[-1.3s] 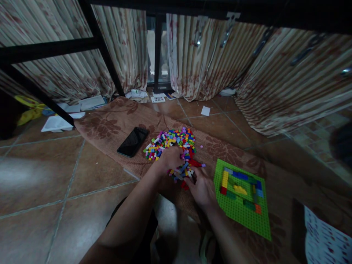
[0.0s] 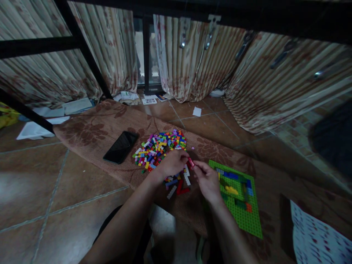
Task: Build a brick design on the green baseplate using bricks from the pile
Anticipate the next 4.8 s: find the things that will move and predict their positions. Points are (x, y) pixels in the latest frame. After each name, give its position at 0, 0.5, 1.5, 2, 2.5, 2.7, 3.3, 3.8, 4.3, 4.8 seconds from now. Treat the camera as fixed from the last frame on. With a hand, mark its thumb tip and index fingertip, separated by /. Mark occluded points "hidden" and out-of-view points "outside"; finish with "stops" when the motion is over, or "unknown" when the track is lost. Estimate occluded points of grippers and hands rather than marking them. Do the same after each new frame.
red toy bricks: (191, 162) (214, 174) (224, 204) (222, 205) (220, 206) (220, 208) (199, 170) hidden hidden hidden
left hand: (185, 159)/(190, 161) (211, 175)/(213, 175) (218, 205)/(218, 205) (212, 202)/(212, 203) (212, 203)/(212, 205) (211, 204)/(212, 205) (194, 172)/(194, 172) (174, 164)/(176, 162) (195, 173)/(193, 174) (199, 202)/(192, 207)
right hand: (194, 165)/(192, 163) (217, 179)/(213, 174) (231, 211)/(225, 210) (248, 201)/(242, 194) (237, 191)/(231, 188) (237, 191)/(231, 189) (239, 190)/(235, 185) (230, 182)/(227, 179) (257, 183)/(255, 179) (265, 190)/(259, 185)

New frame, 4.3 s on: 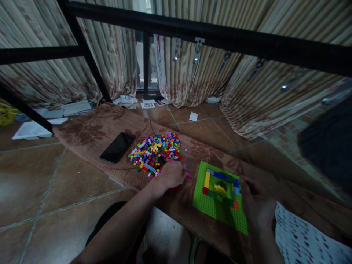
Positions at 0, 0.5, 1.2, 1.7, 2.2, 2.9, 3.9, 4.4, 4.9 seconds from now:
red toy bricks: hidden hidden hidden hidden hidden (194, 178) (208, 179) (206, 180) (212, 173)
left hand: (186, 172)/(185, 174) (189, 200)/(183, 204) (174, 151)/(176, 155) (168, 145)/(172, 150) (173, 168)/(176, 170) (183, 171)/(183, 170) (208, 182)/(206, 182) (205, 183)/(205, 186) (217, 184)/(213, 176)
right hand: (242, 182)/(241, 179) (249, 188)/(245, 184) (188, 193)/(182, 192) (172, 186)/(168, 182) (177, 182)/(175, 183) (195, 180)/(193, 177) (212, 176)/(209, 171) (209, 177)/(206, 171) (215, 175)/(216, 165)

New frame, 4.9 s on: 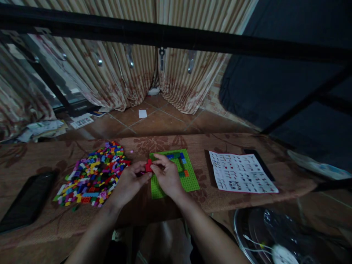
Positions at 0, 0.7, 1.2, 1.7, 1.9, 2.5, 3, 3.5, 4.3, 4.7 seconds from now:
red toy bricks: (149, 166) (167, 166) (179, 166) (190, 170) (194, 170) (212, 184) (212, 190) (213, 191) (216, 201) (216, 201)
white printed instruction sheet: (240, 172) (240, 172) (245, 172) (244, 173) (244, 174) (248, 177) (254, 179) (253, 178) (250, 179) (250, 179)
left hand: (154, 173)/(153, 167) (173, 168)/(171, 170) (184, 168)/(182, 170) (195, 171)/(192, 175) (199, 171)/(196, 175) (219, 188)/(213, 188) (218, 193)/(214, 193) (217, 196)/(215, 194) (218, 208)/(226, 193) (219, 208)/(226, 194)
right hand: (152, 166)/(151, 156) (173, 165)/(168, 161) (225, 184)/(218, 177) (221, 197)/(219, 186) (220, 197)/(219, 185) (220, 197)/(219, 187) (224, 208)/(220, 198) (220, 198)/(217, 187) (218, 200)/(214, 188) (217, 200)/(214, 188)

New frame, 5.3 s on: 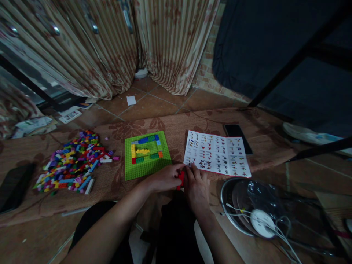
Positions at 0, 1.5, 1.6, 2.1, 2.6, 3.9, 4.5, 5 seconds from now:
red toy bricks: (181, 178) (181, 178) (181, 178) (181, 178) (181, 178) (179, 175) (170, 174) (165, 165)
left hand: (181, 184)/(193, 170) (181, 184)/(193, 171) (181, 184)/(193, 171) (180, 185)/(192, 171) (181, 184)/(192, 171) (180, 181)/(188, 167) (171, 181)/(179, 164) (160, 178)/(172, 158)
right hand: (188, 177)/(186, 167) (187, 182)/(186, 172) (187, 183)/(186, 173) (187, 182)/(186, 173) (187, 181)/(186, 172) (183, 182)/(180, 174) (172, 174)/(171, 166) (161, 165)/(159, 165)

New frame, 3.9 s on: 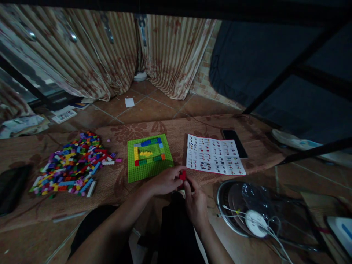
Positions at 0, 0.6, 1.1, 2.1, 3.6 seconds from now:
red toy bricks: (183, 177) (175, 176) (170, 167) (145, 151) (156, 152)
left hand: (184, 182)/(190, 170) (176, 182)/(183, 166) (166, 179)/(176, 161) (150, 162)/(150, 151) (136, 156)/(138, 148)
right hand: (186, 183)/(183, 176) (177, 176)/(175, 168) (167, 167)/(164, 167) (147, 156)/(146, 156) (158, 154)/(157, 153)

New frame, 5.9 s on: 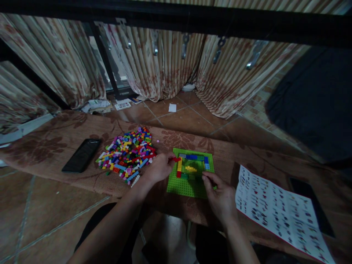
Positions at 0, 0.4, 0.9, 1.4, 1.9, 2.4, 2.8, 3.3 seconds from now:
red toy bricks: (175, 159) (174, 160) (171, 160) (175, 154) (183, 154) stops
left hand: (174, 161)/(177, 162) (171, 162)/(177, 162) (170, 162)/(171, 162) (174, 155)/(178, 155) (180, 154)/(184, 154) stops

